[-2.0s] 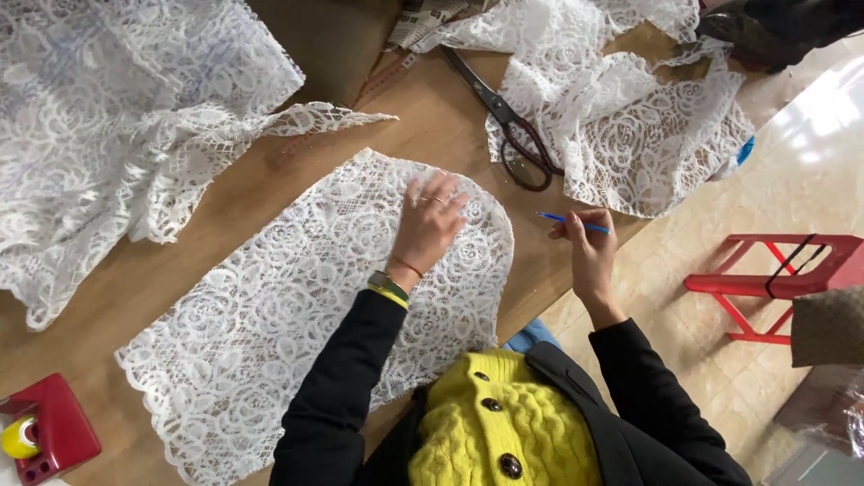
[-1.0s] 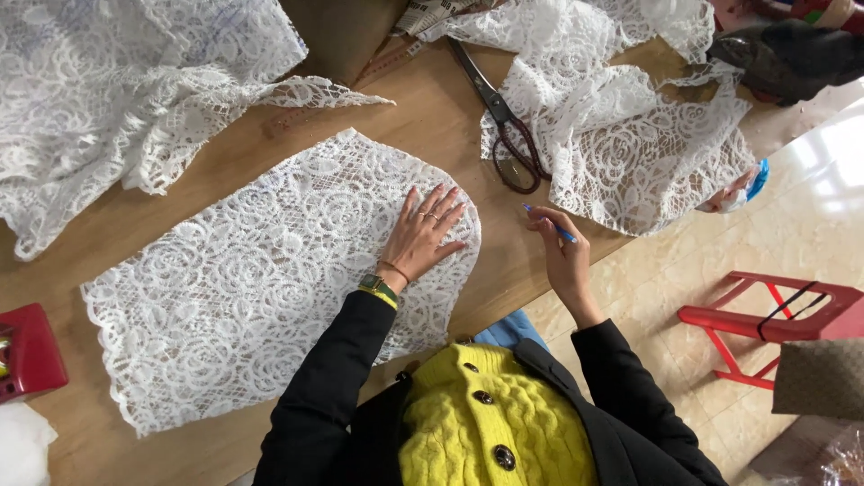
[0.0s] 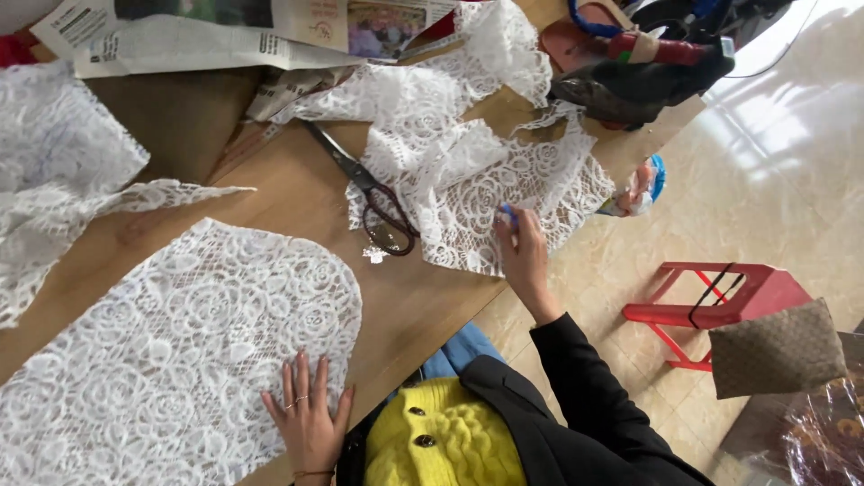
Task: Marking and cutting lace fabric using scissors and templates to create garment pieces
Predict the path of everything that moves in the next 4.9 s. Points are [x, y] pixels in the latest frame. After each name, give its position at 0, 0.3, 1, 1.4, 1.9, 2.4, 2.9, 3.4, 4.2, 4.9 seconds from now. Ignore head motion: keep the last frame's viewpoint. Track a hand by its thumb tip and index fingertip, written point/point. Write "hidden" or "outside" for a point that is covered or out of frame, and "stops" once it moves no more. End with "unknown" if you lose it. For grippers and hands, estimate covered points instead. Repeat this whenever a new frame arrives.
blue pen: [508, 215] [541, 193] [316, 216] [321, 397] [327, 334] [248, 252] [42, 253] [351, 225] [292, 373] [407, 223]
sleeve-shaped white lace piece: [182, 362] [182, 362] [182, 362] [182, 362] [211, 388] [228, 345] outside outside outside outside
long irregular white lace remnant: [466, 155] [461, 154] [411, 114] [404, 134] [404, 134] [404, 134] [404, 134] [404, 134] [362, 164] [305, 213]
left hand: [350, 393]/[323, 358] [349, 388]/[322, 354] [344, 396]/[308, 375] outside outside [94, 468]/[34, 462] outside unknown
right hand: [501, 222]/[504, 213] [523, 206]/[556, 173] [324, 233]/[307, 207] [330, 394]/[297, 404] [329, 347]/[318, 333] [242, 286]/[240, 237] [42, 283]/[21, 261] [344, 241]/[347, 212] [284, 386]/[256, 350] [398, 237]/[401, 219]

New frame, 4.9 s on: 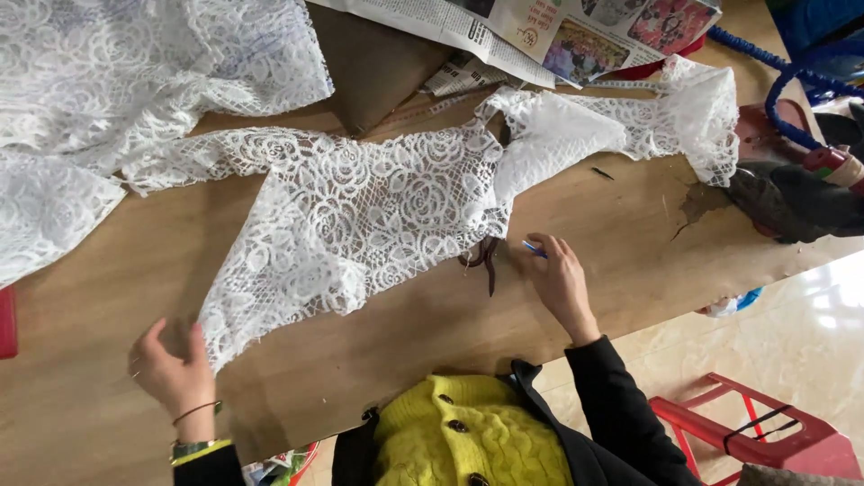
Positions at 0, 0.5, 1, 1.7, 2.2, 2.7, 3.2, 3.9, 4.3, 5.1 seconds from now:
blue pen: [535, 248] [504, 257] [575, 318] [457, 188] [611, 39] [591, 249] [424, 314] [426, 319] [428, 319] [599, 230]
long irregular white lace remnant: [432, 196] [417, 201] [353, 216] [310, 239] [218, 157] [379, 268] [386, 261] [397, 264] [387, 262] [387, 262]
large tailor's scissors: [483, 246] [499, 246] [555, 250] [594, 234] stops
left hand: [200, 326]/[170, 321] [290, 307]/[268, 267] [153, 347]/[150, 321] outside outside [99, 407]/[119, 398] [171, 403]/[170, 396] [164, 321]/[134, 310] [51, 326]/[10, 314] [220, 373]/[199, 341]
right hand: [521, 258]/[528, 241] [499, 267]/[520, 239] [563, 320]/[584, 300] [457, 211]/[456, 171] [597, 47]/[597, 44] [576, 272]/[593, 229] [412, 321]/[421, 290] [412, 319]/[425, 293] [419, 320]/[426, 298] [591, 233]/[594, 206]

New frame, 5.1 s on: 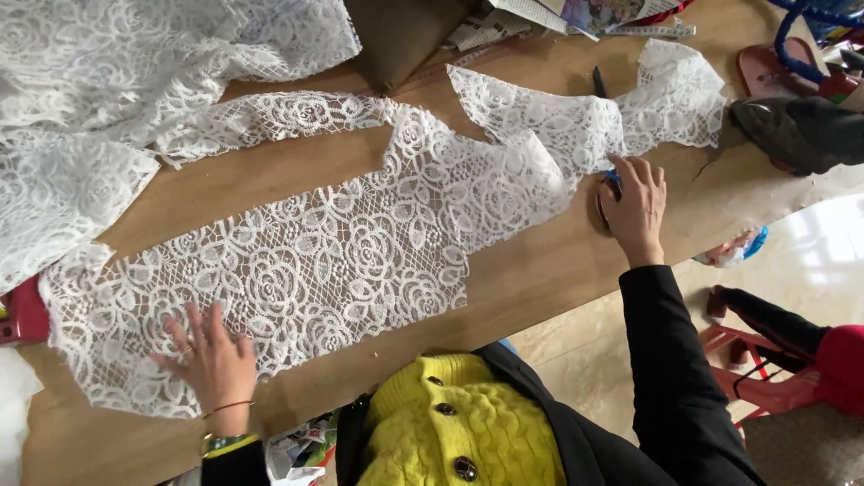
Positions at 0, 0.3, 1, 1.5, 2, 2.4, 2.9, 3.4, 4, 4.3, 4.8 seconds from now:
blue pen: [614, 180] [615, 144] [602, 119] [808, 2] [826, 73] [723, 159] [781, 221] [780, 285] [833, 307] [827, 241] [752, 94]
long irregular white lace remnant: [398, 223] [407, 223] [417, 212] [423, 213] [425, 204] [419, 209] [421, 201] [422, 198] [419, 204] [429, 199] [412, 206]
left hand: [241, 335]/[220, 305] [371, 293]/[347, 257] [377, 284]/[348, 253] [384, 279]/[359, 244] [383, 279]/[358, 245] [438, 267]/[418, 228] [437, 264]/[418, 226] [431, 262]/[412, 223] [431, 263]/[411, 225] [434, 263]/[413, 226] [438, 259]/[418, 224]
right hand: [606, 183]/[609, 155] [612, 147]/[613, 137] [601, 125]/[609, 91] outside/[792, 1] [810, 85]/[837, 50] [706, 162]/[708, 143] [752, 225]/[763, 216] [741, 283]/[755, 254] [796, 309]/[819, 321] [784, 256]/[788, 204] [731, 99]/[737, 101]

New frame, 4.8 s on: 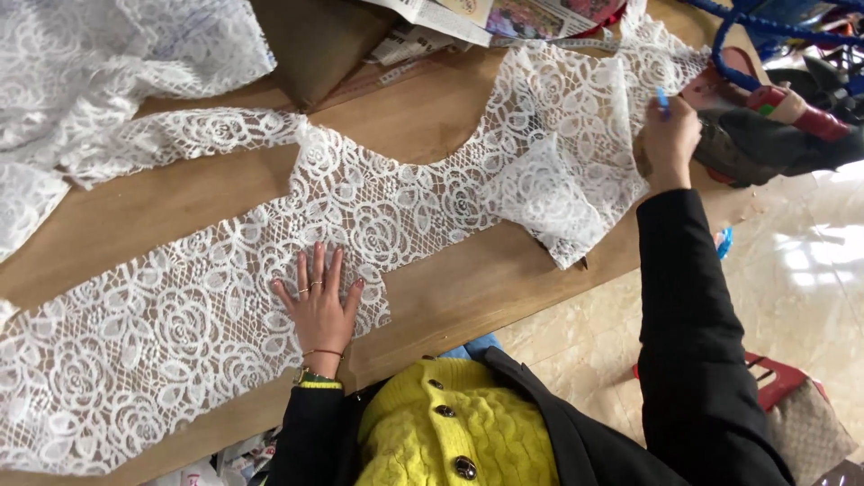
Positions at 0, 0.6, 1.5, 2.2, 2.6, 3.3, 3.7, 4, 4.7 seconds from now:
blue pen: [663, 101] [723, 68] [483, 170] [297, 307] [297, 307] [241, 194] [271, 301] [270, 304] [346, 285]
long irregular white lace remnant: [351, 223] [360, 232] [420, 210] [272, 285] [263, 298] [289, 268] stops
small pointed white lace scrap: [189, 136] [189, 136] [189, 136] [189, 136] [189, 136] [159, 189] [210, 248] [217, 240] [249, 236]
large white lace piece with blue marks: [115, 57] [115, 57] [115, 57] [115, 57] [115, 57] [115, 57] [115, 57] [115, 57] outside
left hand: [361, 282]/[339, 248] [363, 284]/[340, 248] [97, 429]/[55, 440] [134, 443]/[126, 421] [87, 447]/[52, 458] [115, 277]/[136, 261] [166, 234]/[164, 217] [160, 239]/[138, 208] [56, 98]/[57, 96]
right hand: [645, 107]/[651, 108] [704, 86]/[732, 63] [466, 184]/[476, 169] [286, 313]/[287, 282] [283, 316]/[286, 283] [244, 191]/[230, 186] [258, 279]/[241, 278] [257, 283]/[241, 279] [337, 276]/[330, 259]

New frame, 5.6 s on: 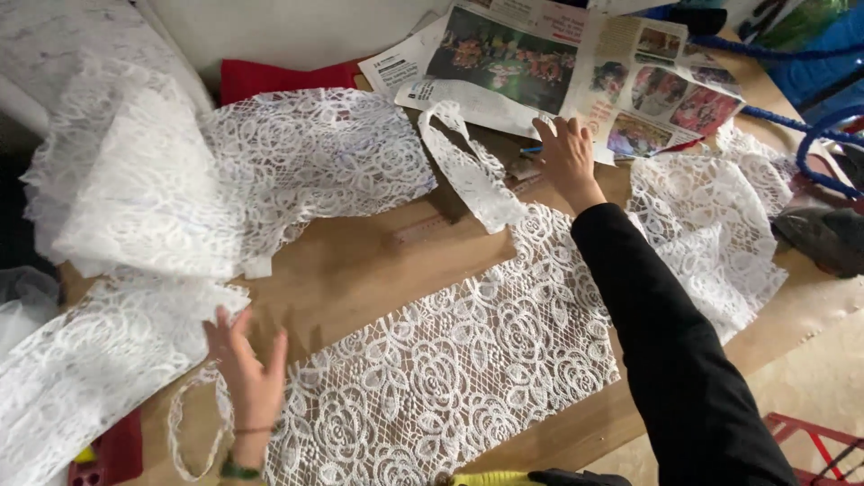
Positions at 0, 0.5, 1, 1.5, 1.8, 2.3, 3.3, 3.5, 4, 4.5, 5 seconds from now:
blue pen: [532, 150] [516, 262] [489, 456] [530, 342] [506, 301] [537, 290] [530, 292] [526, 295] [526, 294] [545, 291] [703, 264]
long irregular white lace remnant: [533, 311] [533, 311] [533, 311] [533, 311] [533, 311] [533, 311] [539, 295] [538, 288] [549, 276] [550, 275] [532, 288]
newspaper template with blue headline: hidden hidden [375, 334] [387, 429] [384, 431] [400, 393] [390, 404] [396, 386] [387, 389] [388, 401] [388, 401]
newspaper sheet with colour photos: [560, 78] [599, 100] [633, 119] stops
left hand: [283, 333]/[251, 307] [414, 422]/[386, 382] [405, 406]/[403, 442] outside/[287, 459] outside/[266, 475] [314, 442]/[264, 437] [249, 395]/[231, 379] [231, 355]/[237, 328] [388, 415]/[368, 379] [370, 436]/[341, 400] [415, 409]/[384, 375]

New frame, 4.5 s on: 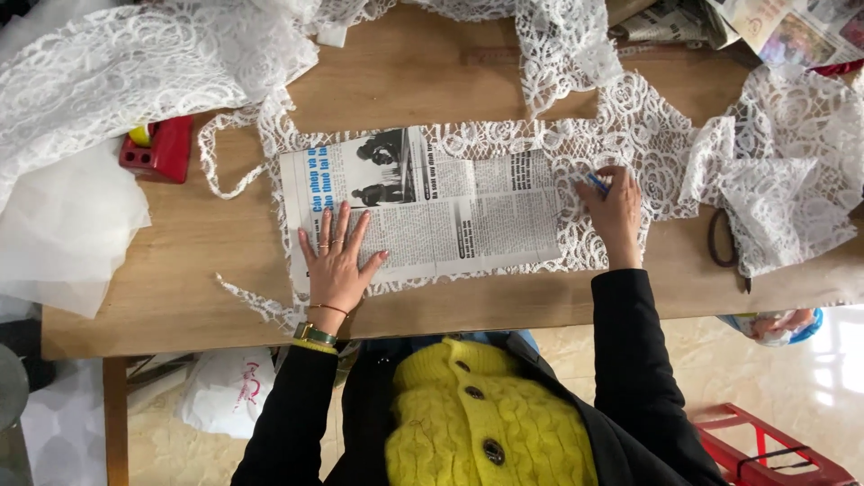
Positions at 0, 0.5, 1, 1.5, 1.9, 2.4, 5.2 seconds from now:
blue pen: [598, 184] [775, 209] [788, 209] outside [813, 228] [790, 211] outside
long irregular white lace remnant: [607, 175] [581, 184] [561, 181] [587, 184] [571, 184] [539, 180] [576, 176]
left hand: [385, 253]/[368, 212] [433, 246]/[414, 204] [541, 250]/[534, 208] [543, 251]/[532, 208] [540, 248]/[530, 209] [526, 249]/[521, 209] [544, 247]/[535, 211]
right hand: [578, 186]/[603, 175] [755, 200]/[779, 188] [759, 208]/[773, 209] outside [790, 222]/[808, 209] [784, 210]/[791, 207] outside

